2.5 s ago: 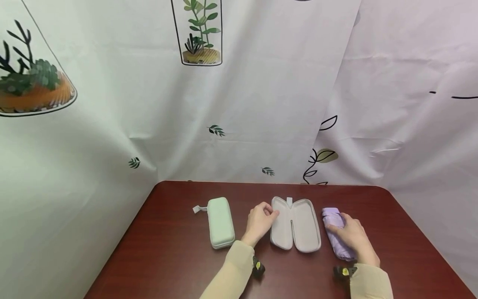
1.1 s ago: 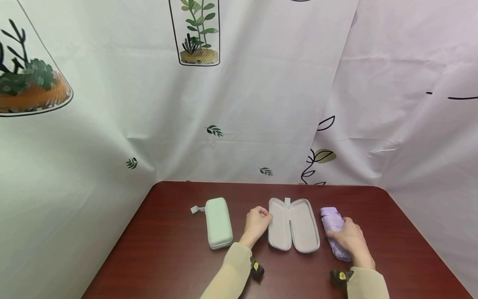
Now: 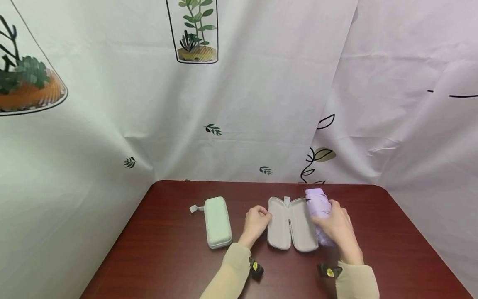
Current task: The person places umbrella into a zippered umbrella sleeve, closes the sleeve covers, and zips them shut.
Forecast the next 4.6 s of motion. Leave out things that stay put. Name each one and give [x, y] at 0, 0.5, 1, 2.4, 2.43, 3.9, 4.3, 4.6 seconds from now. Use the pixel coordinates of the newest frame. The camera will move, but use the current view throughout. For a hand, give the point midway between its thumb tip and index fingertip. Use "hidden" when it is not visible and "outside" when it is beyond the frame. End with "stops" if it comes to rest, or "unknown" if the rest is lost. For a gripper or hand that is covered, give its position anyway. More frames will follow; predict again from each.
folded purple umbrella: [320, 216] [303, 218] [303, 223] [305, 226] [305, 226] [309, 228] stops
purple zippered umbrella case: [292, 224] [291, 224] [291, 224] [291, 224] [291, 224] [297, 224] [300, 223] [303, 224]
left hand: [266, 218] [266, 217] [265, 217] [265, 217] [265, 217] [275, 207] [283, 205] [288, 206]
right hand: [322, 212] [304, 213] [304, 219] [304, 222] [304, 221] [318, 222] stops

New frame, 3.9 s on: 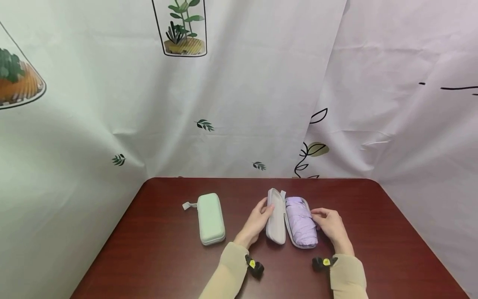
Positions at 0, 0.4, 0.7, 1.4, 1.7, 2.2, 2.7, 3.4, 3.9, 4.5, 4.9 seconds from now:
purple zippered umbrella case: [291, 220] [294, 219] [296, 219] [299, 219] stops
left hand: [268, 203] [276, 201] [281, 202] [295, 203] [298, 209] [300, 213] [303, 216] [297, 213] [296, 216] [283, 217] [282, 218]
right hand: [311, 217] [312, 217] [312, 218] [311, 217] [311, 218] [312, 218] [312, 216] [311, 214] [298, 212] [295, 216] [294, 220]

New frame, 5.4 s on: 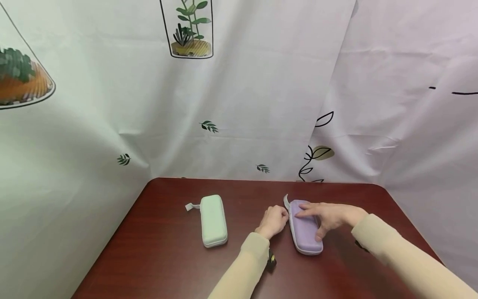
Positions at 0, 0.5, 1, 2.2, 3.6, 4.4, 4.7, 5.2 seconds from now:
purple zippered umbrella case: [305, 227] [304, 226] [300, 225] [297, 223] [301, 227] [297, 225] stops
left hand: [285, 220] [286, 224] [282, 228] [270, 231] [271, 232] [271, 231] [275, 234] [275, 233]
right hand: [305, 231] [302, 231] [299, 228] [292, 227] [292, 232] [286, 227] [284, 226] [291, 220]

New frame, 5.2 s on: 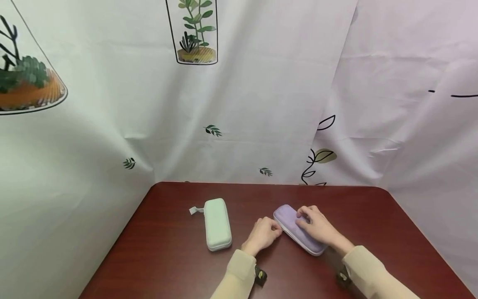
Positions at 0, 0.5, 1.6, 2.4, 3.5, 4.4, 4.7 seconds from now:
purple zippered umbrella case: [300, 230] [300, 230] [294, 236] [288, 236] [285, 231] [285, 226] [285, 226]
left hand: [279, 235] [279, 234] [274, 242] [264, 242] [255, 235] stops
right hand: [295, 222] [299, 222] [294, 233] [292, 233] [294, 237] [290, 233] [289, 234]

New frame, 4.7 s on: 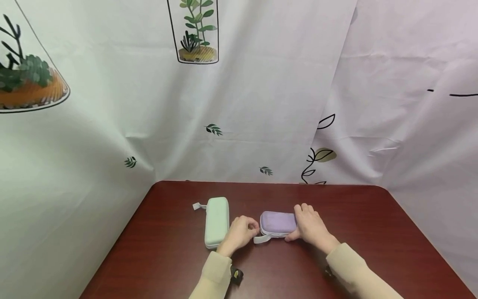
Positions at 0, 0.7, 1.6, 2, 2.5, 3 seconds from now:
left hand: [255, 235] [255, 234] [256, 234] [260, 230] [261, 226] [252, 220]
right hand: [290, 232] [285, 230] [283, 228] [282, 227] [282, 225] [286, 225]

